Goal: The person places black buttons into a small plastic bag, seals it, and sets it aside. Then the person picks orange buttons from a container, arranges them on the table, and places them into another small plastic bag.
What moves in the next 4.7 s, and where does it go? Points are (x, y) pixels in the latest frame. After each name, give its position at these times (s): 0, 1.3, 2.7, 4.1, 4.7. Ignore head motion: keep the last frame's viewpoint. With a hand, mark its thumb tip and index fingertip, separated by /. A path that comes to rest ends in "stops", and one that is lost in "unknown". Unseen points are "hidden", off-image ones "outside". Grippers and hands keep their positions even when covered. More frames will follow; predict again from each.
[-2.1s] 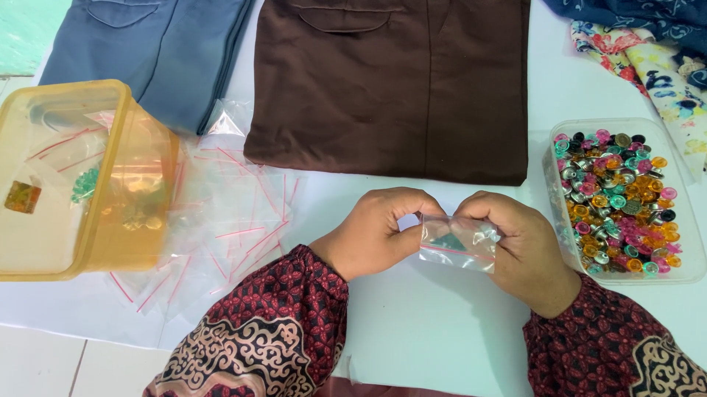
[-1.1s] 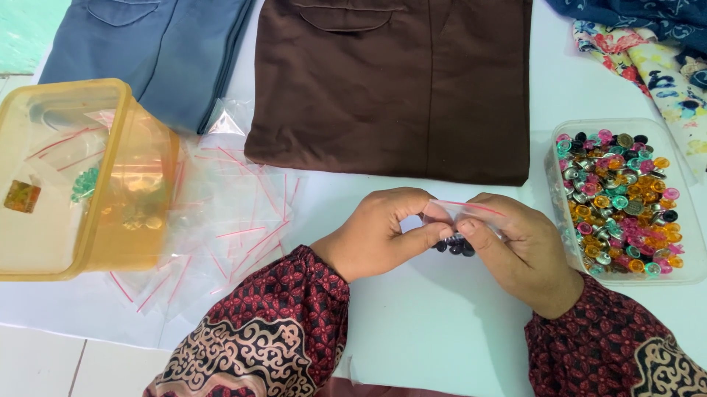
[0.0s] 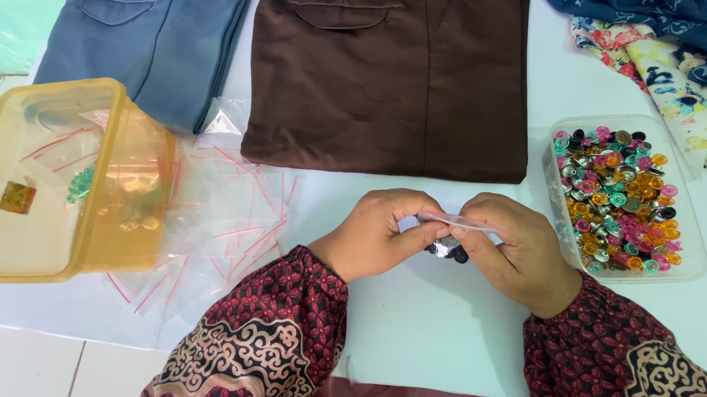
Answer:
small zip bag of black buttons: (452, 237) (448, 228) (461, 218) (459, 223) (440, 214)
left hand: (444, 227)/(447, 226) (440, 214)/(444, 218) (446, 228)/(449, 233) (435, 211)/(439, 219) (434, 206)/(436, 204)
right hand: (459, 220)/(458, 236) (467, 209)/(456, 224) (497, 196)/(476, 204) (462, 215)/(451, 218) (461, 213)/(451, 200)

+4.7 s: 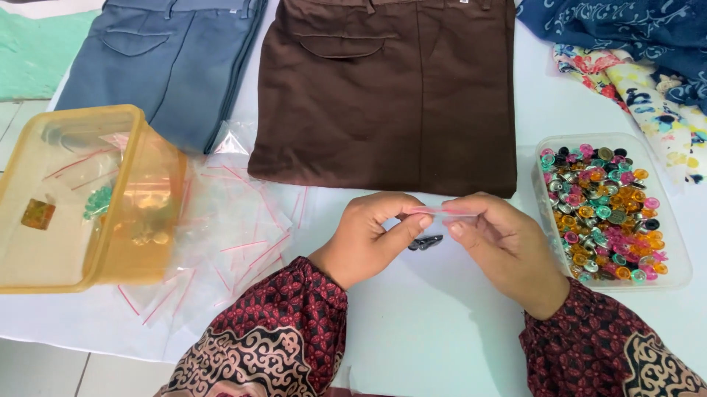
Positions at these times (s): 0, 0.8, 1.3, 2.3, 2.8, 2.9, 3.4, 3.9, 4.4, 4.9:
small zip bag of black buttons: (433, 226) (435, 226) (431, 219) (414, 238) (403, 262) (405, 261) (413, 255) (403, 239) stops
left hand: (427, 219)/(429, 216) (423, 211)/(432, 211) (419, 205)/(427, 208) (389, 223)/(404, 225) (395, 231)/(406, 229) (405, 241)/(408, 234) (414, 232)/(415, 219) (400, 254)/(405, 246) (395, 260)/(408, 253) (393, 265)/(394, 244)
right hand: (453, 225)/(443, 212) (466, 217)/(464, 214) (460, 216)/(460, 211) (435, 249)/(435, 251) (442, 247)/(431, 235) (439, 246)/(431, 239) (434, 248)/(429, 236) (427, 276)/(421, 260) (426, 272)/(419, 249) (423, 280)/(418, 243)

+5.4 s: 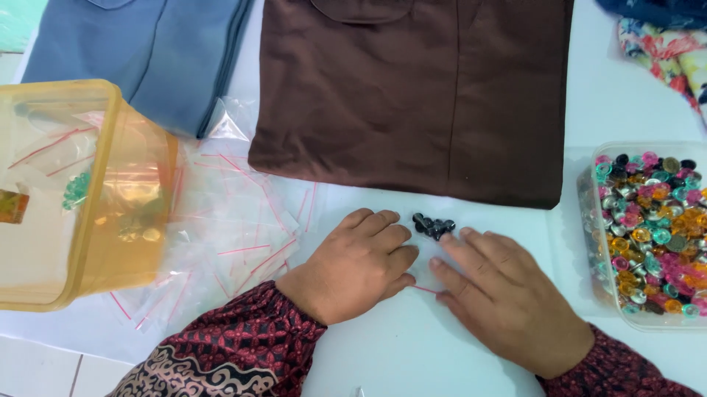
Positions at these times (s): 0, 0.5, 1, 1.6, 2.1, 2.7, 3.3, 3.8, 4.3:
small zip bag of black buttons: (428, 250) (428, 250) (448, 248) (430, 322) outside (121, 376) outside (34, 192) (75, 220)
left hand: (412, 274)/(406, 256) (420, 292)/(413, 273) (424, 270)/(426, 283) (387, 329)/(387, 324) outside outside outside outside (29, 236)/(31, 221)
right hand: (440, 292)/(434, 264) (447, 289)/(445, 273) (458, 265)/(457, 263) (452, 308)/(446, 272) (325, 363)/(318, 354) (180, 361)/(165, 302) outside (60, 157)/(12, 137) (157, 242)/(148, 243)

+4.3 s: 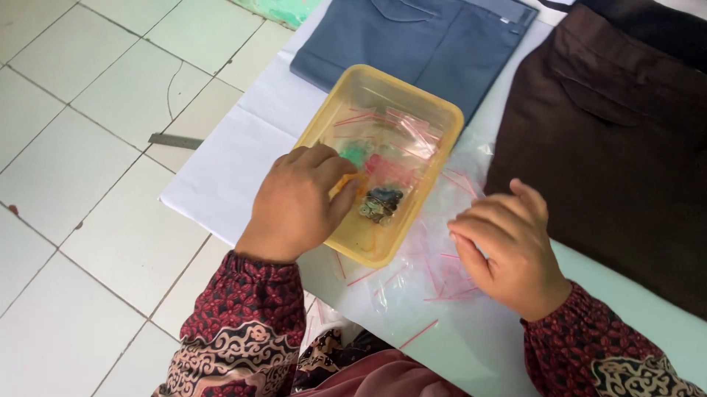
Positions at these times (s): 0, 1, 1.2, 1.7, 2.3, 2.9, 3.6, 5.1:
left hand: (354, 185)/(351, 173) outside outside outside outside outside outside outside
right hand: (456, 231)/(449, 229) (648, 389)/(634, 387) outside outside outside outside outside outside

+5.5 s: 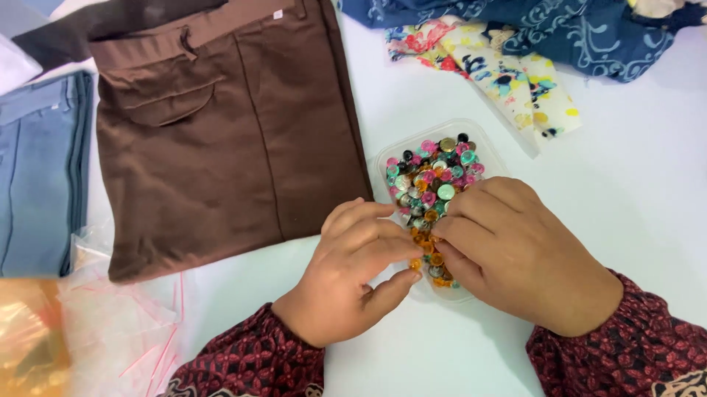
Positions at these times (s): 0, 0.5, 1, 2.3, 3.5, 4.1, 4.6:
orange button: (415, 265) (327, 339) (329, 327) stops
orange button: hidden hidden hidden hidden (412, 239) (383, 250) (306, 332)
orange button: hidden hidden hidden hidden (420, 248) (417, 254) (339, 337)
left hand: (416, 270)/(417, 256) (327, 336)/(320, 333) (329, 327)/(326, 307) (415, 247)/(416, 233) (412, 240)/(407, 233) (376, 257)/(380, 247) (291, 332)/(285, 357)
right hand: (439, 234)/(440, 239) (342, 334)/(346, 333) (362, 344)/(348, 328) (427, 258)/(439, 251) (423, 248)/(436, 246) (419, 257)/(426, 248) (350, 333)/(345, 331)

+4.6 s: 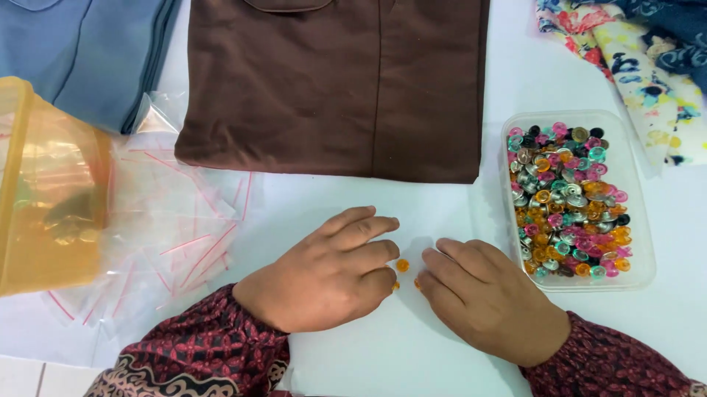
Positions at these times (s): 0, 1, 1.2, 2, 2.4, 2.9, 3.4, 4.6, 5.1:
orange button: hidden hidden hidden (533, 242) (528, 234) (516, 260) stops
left hand: (387, 261)/(371, 284) (521, 257)/(544, 226) (511, 261)/(539, 219) (531, 251)/(537, 234) (529, 241)/(528, 232) (525, 263)/(513, 252) (525, 264)/(516, 255) stops
right hand: (429, 284)/(426, 280) (587, 214)/(573, 199) (547, 242)/(550, 234) (534, 250)/(541, 252) (558, 233)/(552, 223) (561, 205)/(561, 187) (546, 195)/(551, 173) (542, 200)/(534, 167) (619, 279)/(585, 286)

